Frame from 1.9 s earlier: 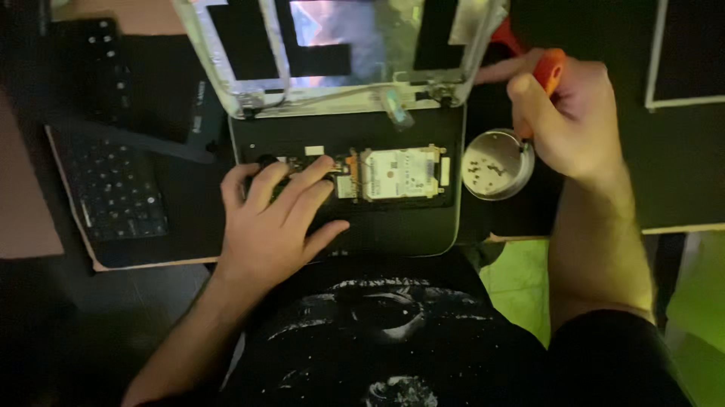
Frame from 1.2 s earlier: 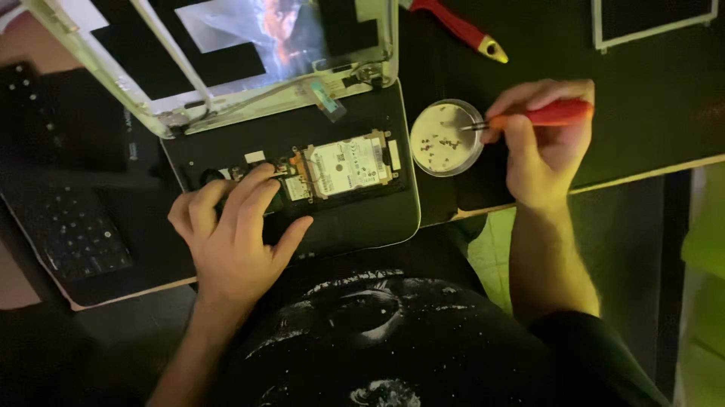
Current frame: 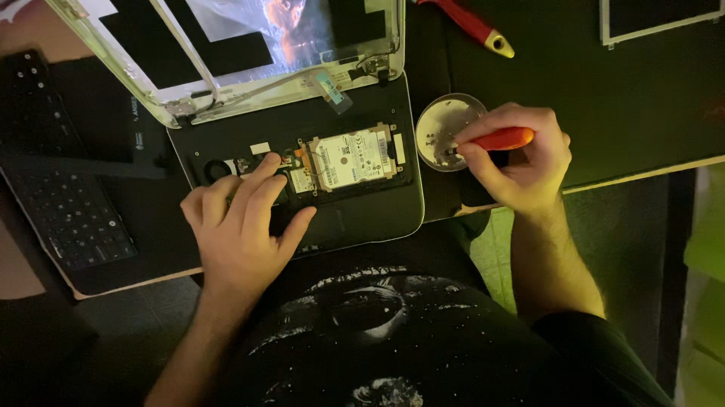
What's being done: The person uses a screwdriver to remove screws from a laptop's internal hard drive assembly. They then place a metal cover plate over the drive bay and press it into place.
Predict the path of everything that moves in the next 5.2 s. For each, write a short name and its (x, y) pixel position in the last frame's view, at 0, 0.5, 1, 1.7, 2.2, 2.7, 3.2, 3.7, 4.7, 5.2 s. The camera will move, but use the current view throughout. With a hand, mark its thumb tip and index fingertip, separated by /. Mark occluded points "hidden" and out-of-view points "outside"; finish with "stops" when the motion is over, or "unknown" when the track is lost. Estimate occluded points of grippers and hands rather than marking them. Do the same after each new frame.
red-orange handled screwdriver: (489, 141) (502, 136) (480, 141) (349, 154) (345, 159) (344, 165) (342, 168) (345, 169) (314, 134) (306, 138)
left hand: (313, 201)/(281, 185) (312, 203)/(283, 182) (312, 207)/(282, 182) (293, 192)/(265, 224) (291, 187)/(267, 220) (291, 187)/(272, 211) (285, 185)/(273, 203) (288, 185)/(276, 192) (324, 217)/(286, 190) (321, 213)/(283, 190)
right hand: (462, 138)/(489, 124) (476, 136)/(507, 117) (473, 145)/(505, 112) (334, 159)/(366, 126) (328, 166)/(357, 135) (325, 173)/(356, 143) (321, 182)/(342, 132) (325, 180)/(340, 124) (298, 140)/(302, 100) (290, 144)/(287, 107)

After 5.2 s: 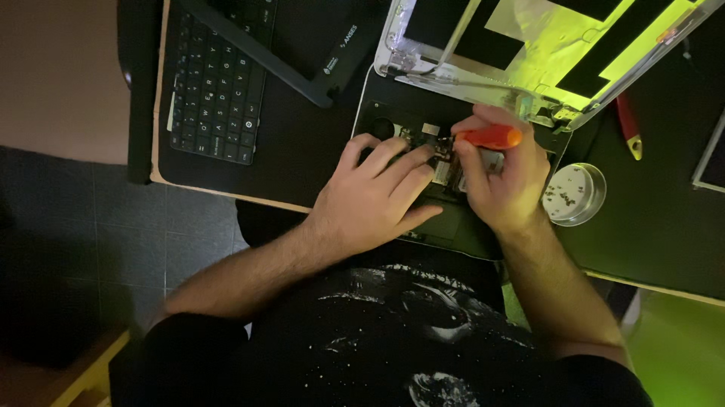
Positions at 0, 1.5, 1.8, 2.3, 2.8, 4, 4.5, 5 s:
red-orange handled screwdriver: (479, 138) (460, 139) hidden hidden hidden hidden hidden (514, 216)
left hand: (441, 205)/(429, 170) (438, 213)/(435, 166) (437, 209)/(430, 167) (437, 211)/(429, 168) (436, 208)/(427, 167) (437, 203)/(425, 173) (437, 204)/(427, 170) (420, 148)/(443, 146)
right hand: (459, 136)/(480, 105) (464, 143)/(480, 139) (471, 149)/(456, 152) (477, 141)/(458, 139) (481, 149)/(462, 152) (483, 147)/(457, 148) (484, 148)/(469, 142) (500, 214)/(508, 207)

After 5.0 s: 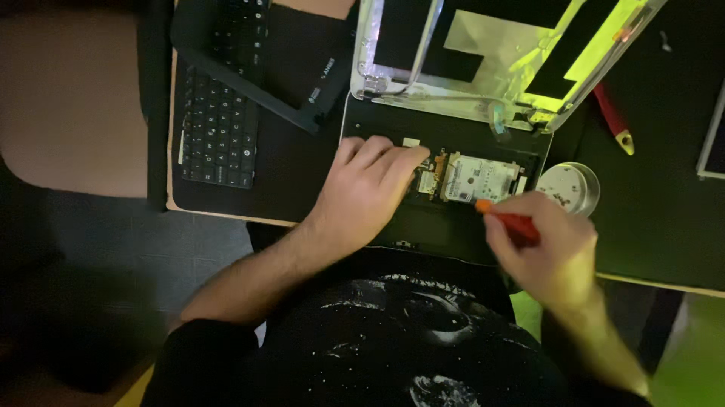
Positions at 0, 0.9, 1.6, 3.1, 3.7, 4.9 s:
red-orange handled screwdriver: (504, 217) (475, 239) (552, 251) (586, 242) (538, 208) (506, 191)
left hand: (404, 160)/(423, 156) (429, 151)/(440, 151) (425, 193)/(430, 171) (437, 217)/(430, 151) (424, 208)/(417, 143) (443, 184)/(449, 179)
right hand: (490, 216)/(497, 209) (459, 240)/(464, 234) (531, 251)/(539, 246) (583, 229)/(596, 234) (530, 199)/(548, 194) (480, 190)/(524, 178)

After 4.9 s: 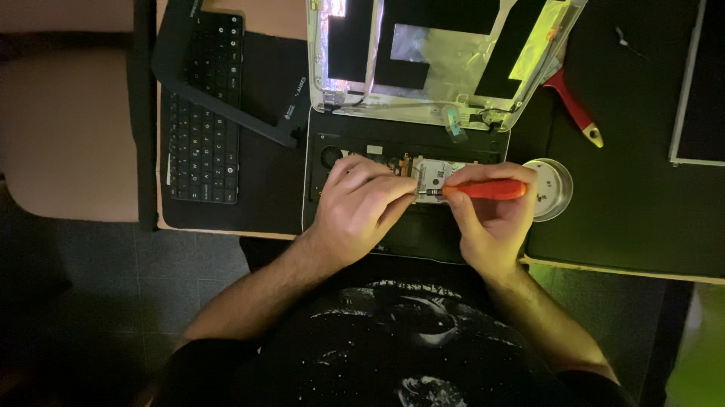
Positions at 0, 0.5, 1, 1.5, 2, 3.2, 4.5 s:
red-orange handled screwdriver: (473, 190) (469, 195) (470, 195) (468, 197) (467, 197) (545, 155) (533, 162)
left hand: (414, 187)/(416, 182) (409, 184)/(412, 177) (411, 187)/(414, 179) (411, 188)/(414, 179) (412, 186)/(416, 178) (467, 242)/(482, 189) (472, 243)/(479, 185)
right hand: (449, 190)/(489, 176) (448, 194)/(488, 180) (444, 193)/(487, 181) (439, 196)/(481, 184) (439, 193)/(481, 184) (518, 160)/(559, 134) (515, 170)/(512, 158)

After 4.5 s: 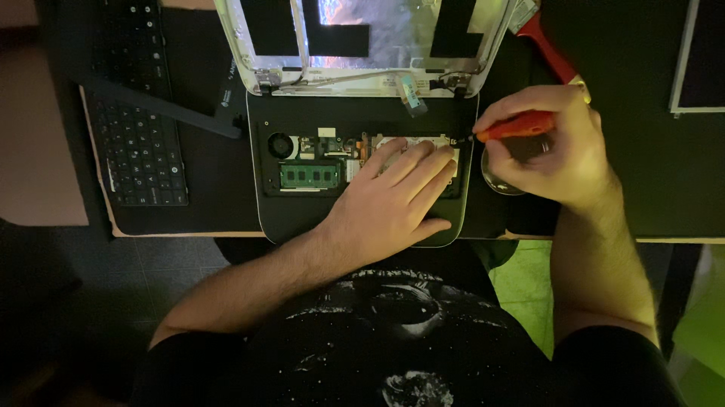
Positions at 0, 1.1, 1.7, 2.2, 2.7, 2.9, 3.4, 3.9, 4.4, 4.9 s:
red-orange handled screwdriver: (506, 129) (483, 145) (472, 143) (458, 141) stops
right hand: (488, 140)/(483, 127) (473, 137)/(506, 142) (480, 131)/(508, 144) (492, 149)/(488, 146) (471, 142)/(493, 132) (516, 157)/(496, 149) (492, 150)/(498, 156) (473, 140)/(504, 150) (483, 145)/(508, 156) (468, 141)/(493, 142)

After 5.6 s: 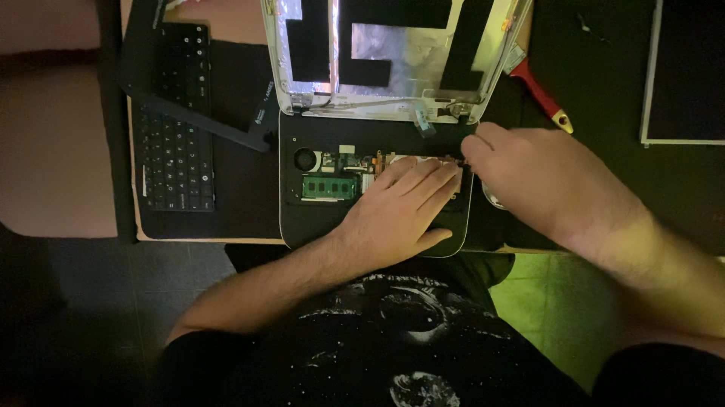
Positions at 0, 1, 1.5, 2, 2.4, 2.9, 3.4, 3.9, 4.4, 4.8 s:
red-orange handled screwdriver: (468, 164) (570, 184) (562, 202) (569, 199) (516, 225) (500, 225) (503, 226) (501, 223) (500, 222) (516, 217)
left hand: (452, 234)/(457, 175) (444, 233)/(453, 186) (447, 233)/(447, 198) (446, 232)/(446, 198) (448, 213)/(440, 200) (446, 206)/(437, 204) (441, 206)/(438, 203) (445, 205)/(438, 207) (441, 205)/(441, 207) (448, 223)/(446, 210)
right hand: (502, 169)/(490, 170) (545, 194)/(559, 178) (547, 189)/(567, 192) (565, 185)/(575, 190) (515, 231)/(532, 230) (498, 233)/(512, 231) (510, 236)/(524, 228) (503, 225)/(522, 219) (474, 221)/(499, 213) (502, 219)/(503, 200)

